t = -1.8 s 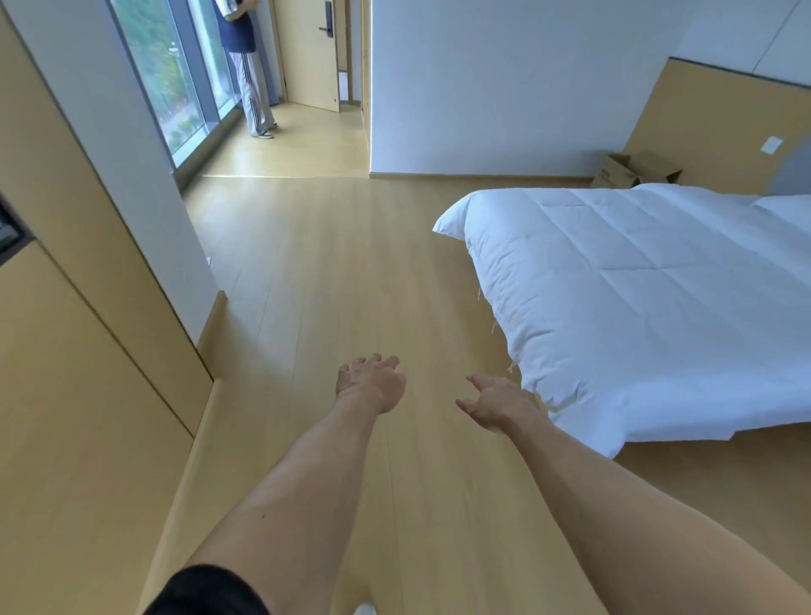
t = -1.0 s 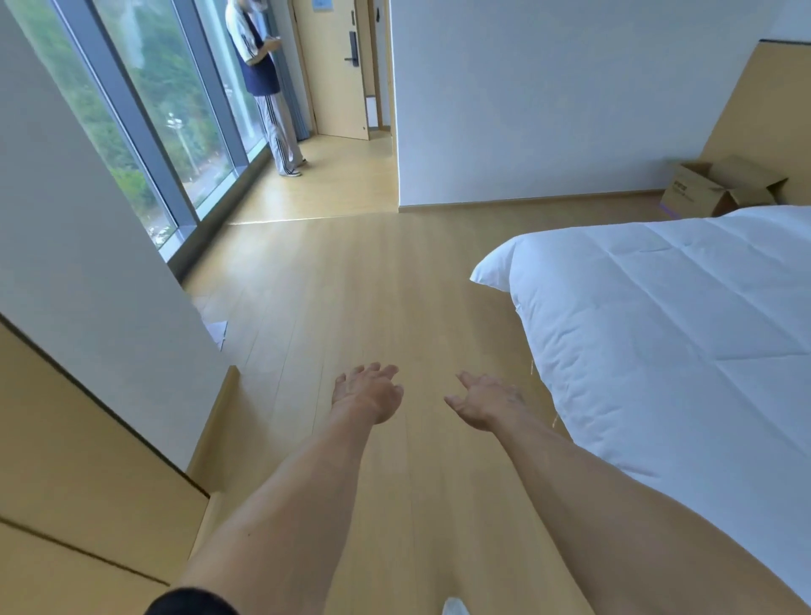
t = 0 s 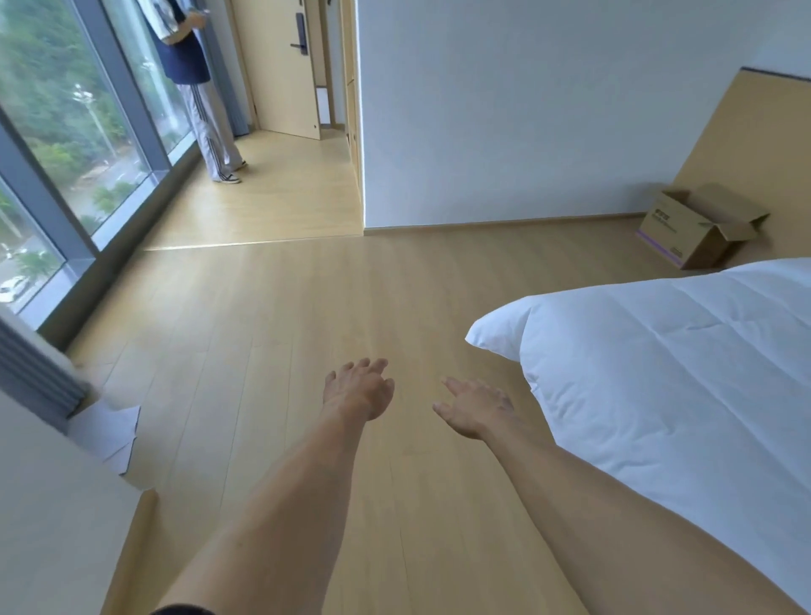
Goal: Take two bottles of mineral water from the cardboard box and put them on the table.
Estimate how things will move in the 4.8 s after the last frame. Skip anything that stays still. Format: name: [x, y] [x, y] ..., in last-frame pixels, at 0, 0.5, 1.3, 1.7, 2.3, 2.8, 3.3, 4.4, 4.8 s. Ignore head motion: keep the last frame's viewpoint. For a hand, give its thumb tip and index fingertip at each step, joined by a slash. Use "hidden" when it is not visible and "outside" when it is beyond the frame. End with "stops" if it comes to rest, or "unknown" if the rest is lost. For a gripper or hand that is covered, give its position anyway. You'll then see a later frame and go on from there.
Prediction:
left hand: [389, 376]/[384, 359] [391, 283]/[388, 274] [439, 201]/[439, 199] [461, 173]/[465, 173] [489, 166]/[494, 166] [529, 149]/[533, 149] [584, 150]/[588, 153] [655, 139]/[659, 142] [672, 141]/[676, 144]
right hand: [437, 401]/[447, 380] [428, 302]/[439, 290] [450, 211]/[460, 208] [468, 183]/[480, 184] [498, 173]/[511, 176] [540, 158]/[552, 161] [590, 158]/[603, 163] [657, 145]/[667, 149] [675, 146]/[684, 151]

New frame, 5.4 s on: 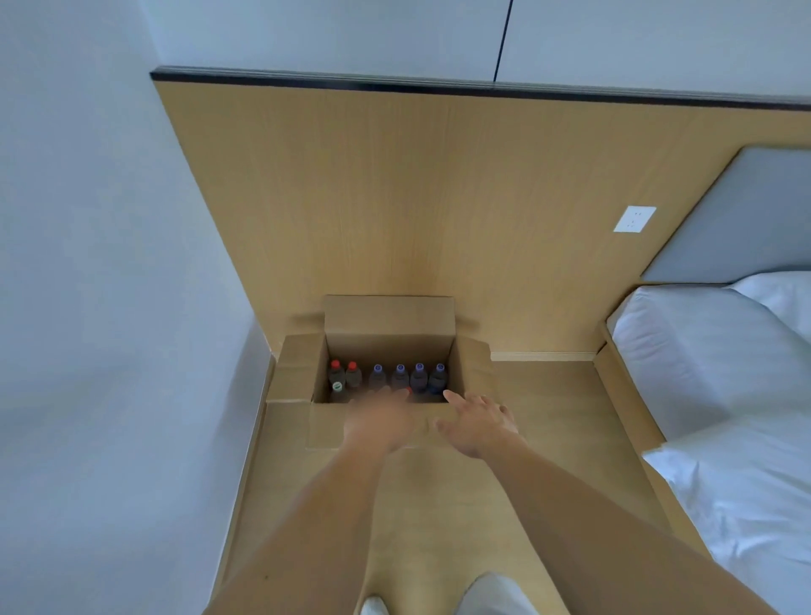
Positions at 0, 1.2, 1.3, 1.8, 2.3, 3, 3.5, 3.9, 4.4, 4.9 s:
white-capped water bottle with red and white label: hidden hidden [335, 400] [335, 400] hidden hidden hidden hidden [384, 392] [382, 400]
red-capped water bottle with red label: hidden hidden hidden [418, 372] [418, 372] [418, 381] [420, 386] [422, 389] [415, 375] [417, 381]
left hand: [401, 411]/[403, 387] [374, 353]/[371, 350] [377, 358]/[374, 356] [380, 381]/[378, 378] [359, 393]/[355, 394] [337, 410]/[337, 410] [362, 404]/[368, 401] [379, 400]/[386, 392] [379, 408]/[381, 394] [377, 418]/[381, 400]
right hand: [436, 418]/[447, 391] [409, 352]/[417, 347] [409, 358]/[418, 353] [404, 389]/[413, 383] [415, 390]/[423, 385] [422, 400]/[429, 395] [427, 409]/[432, 407] [438, 404]/[439, 405] [425, 394]/[425, 392] [423, 404]/[431, 390]

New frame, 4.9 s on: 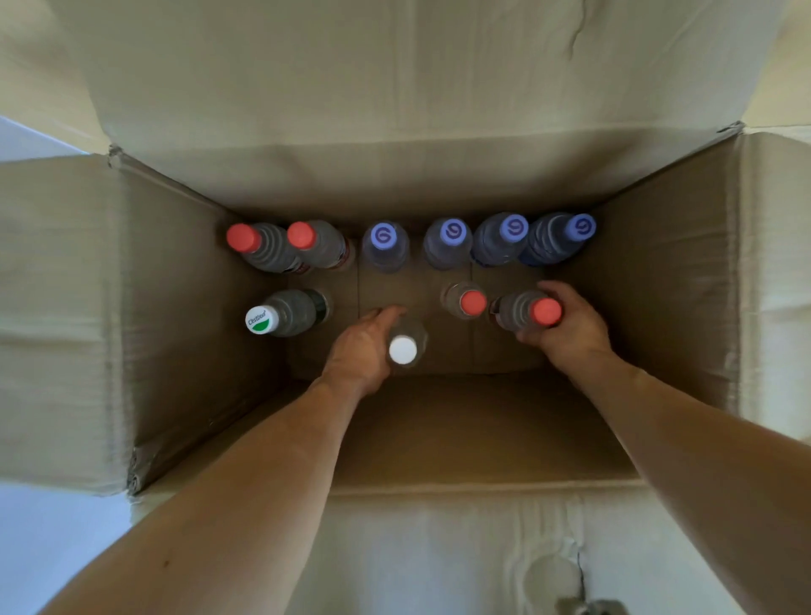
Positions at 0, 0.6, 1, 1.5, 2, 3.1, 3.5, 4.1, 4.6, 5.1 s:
white-capped water bottle with red and white label: [405, 341] [425, 335] [511, 231] hidden hidden hidden hidden hidden hidden hidden
red-capped water bottle with red label: [523, 311] [582, 349] hidden hidden hidden hidden hidden hidden hidden hidden
left hand: [394, 366]/[402, 308] [445, 347]/[428, 292] [532, 184]/[505, 121] unknown
right hand: [518, 337]/[539, 284] [569, 346]/[561, 302] outside/[688, 151] unknown

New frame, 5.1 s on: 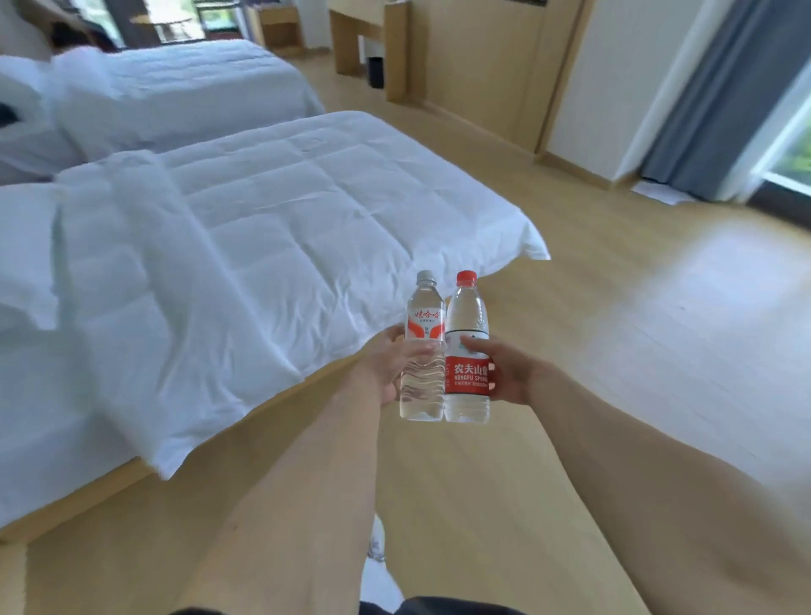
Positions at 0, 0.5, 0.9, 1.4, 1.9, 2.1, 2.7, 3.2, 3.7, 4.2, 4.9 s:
white-capped water bottle with red and white label: [423, 347] [478, 269] [530, 248] [618, 210] [648, 170] [647, 149] [631, 113] [619, 96] [576, 81] [520, 56] [474, 36]
red-capped water bottle with red label: [466, 349] [514, 281] [563, 263] [648, 223] [673, 183] [670, 163] [652, 121] [637, 99] [591, 81] [533, 57] [483, 37]
left hand: [441, 353]/[426, 334] [489, 273]/[483, 256] [543, 247]/[536, 241] [631, 207]/[619, 204] [661, 166]/[651, 165] [660, 146]/[649, 146] [640, 110]/[632, 110] [630, 91]/[617, 95] [586, 76]/[572, 79] [527, 53]/[516, 55] [480, 31]/[471, 36]
right hand: [455, 344]/[455, 347] [507, 274]/[509, 275] [556, 256]/[560, 260] [643, 214]/[643, 220] [669, 175]/[669, 182] [666, 156]/[666, 162] [648, 115]/[650, 120] [634, 95]/[634, 99] [589, 77]/[587, 82] [531, 53]/[529, 57] [482, 33]/[479, 37]

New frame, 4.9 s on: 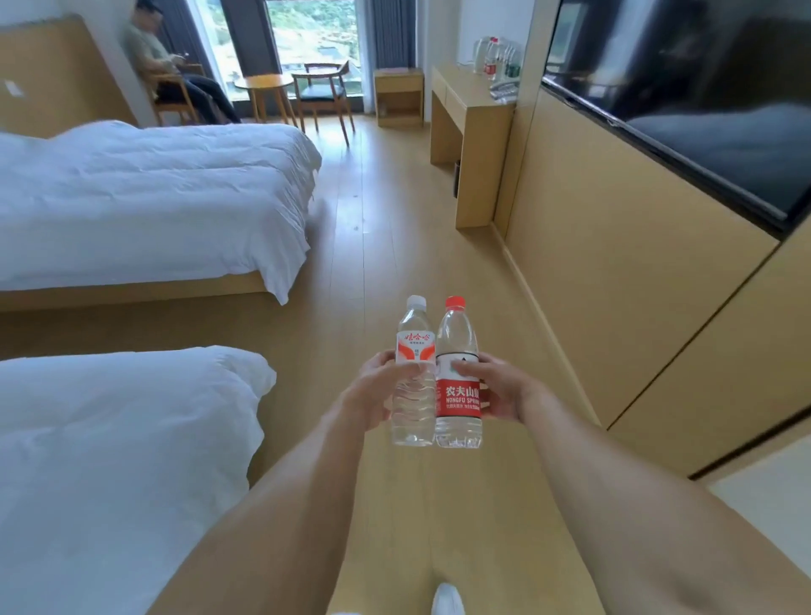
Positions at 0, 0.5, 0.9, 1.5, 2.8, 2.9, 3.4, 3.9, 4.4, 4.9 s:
white-capped water bottle with red and white label: [414, 373] [416, 273] [404, 219] [390, 171] [373, 113] [373, 109] [380, 88] [393, 78] [404, 66] [421, 60]
red-capped water bottle with red label: [457, 374] [449, 278] [430, 223] [412, 173] [388, 114] [387, 111] [393, 90] [405, 80] [415, 69] [431, 64]
left hand: [431, 371]/[416, 358] [427, 271]/[414, 261] [411, 214]/[404, 211] [396, 166]/[390, 167] [376, 108]/[372, 111] [376, 105]/[372, 107] [383, 84]/[379, 86] [396, 75]/[393, 76] [406, 63]/[406, 65] [422, 58]/[424, 60]
right hand: [448, 369]/[451, 362] [441, 273]/[445, 274] [424, 218]/[429, 221] [406, 168]/[410, 172] [384, 109]/[388, 115] [384, 105]/[387, 111] [390, 86]/[392, 91] [402, 75]/[405, 82] [412, 64]/[416, 70] [428, 60]/[433, 66]

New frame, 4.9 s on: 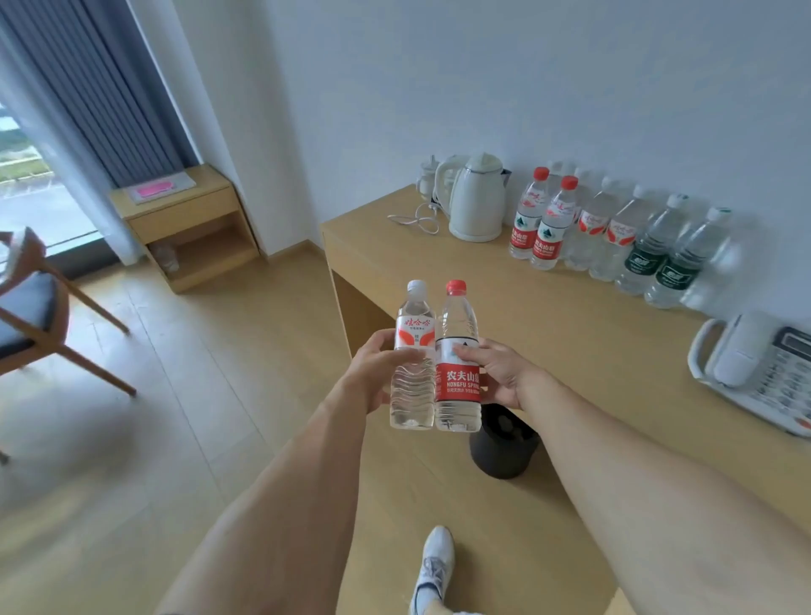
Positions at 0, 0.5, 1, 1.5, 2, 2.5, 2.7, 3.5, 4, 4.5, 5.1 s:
white-capped water bottle with red and white label: [413, 356] [453, 272] [542, 242] [544, 245] [545, 241] [568, 251] [568, 252] [574, 237] [581, 228] [581, 222] [579, 219]
red-capped water bottle with red label: [457, 358] [489, 279] [574, 261] [580, 257] [585, 253] [612, 271] [609, 269] [608, 256] [607, 252] [610, 251] [609, 238]
left hand: [427, 358]/[411, 340] [462, 277]/[453, 259] [546, 249]/[547, 237] [535, 262]/[547, 236] [538, 262]/[550, 231] [562, 272]/[573, 238] [560, 272]/[574, 237] [581, 233]/[599, 206] [586, 205]/[609, 189] [582, 206]/[603, 196] [573, 200]/[608, 186]
right hand: [450, 353]/[454, 349] [481, 276]/[487, 273] [561, 262]/[577, 254] [562, 267]/[585, 250] [566, 268]/[592, 243] [591, 281]/[624, 261] [587, 280]/[621, 259] [598, 255]/[626, 236] [598, 253]/[625, 236] [608, 247]/[628, 236] [609, 233]/[630, 223]

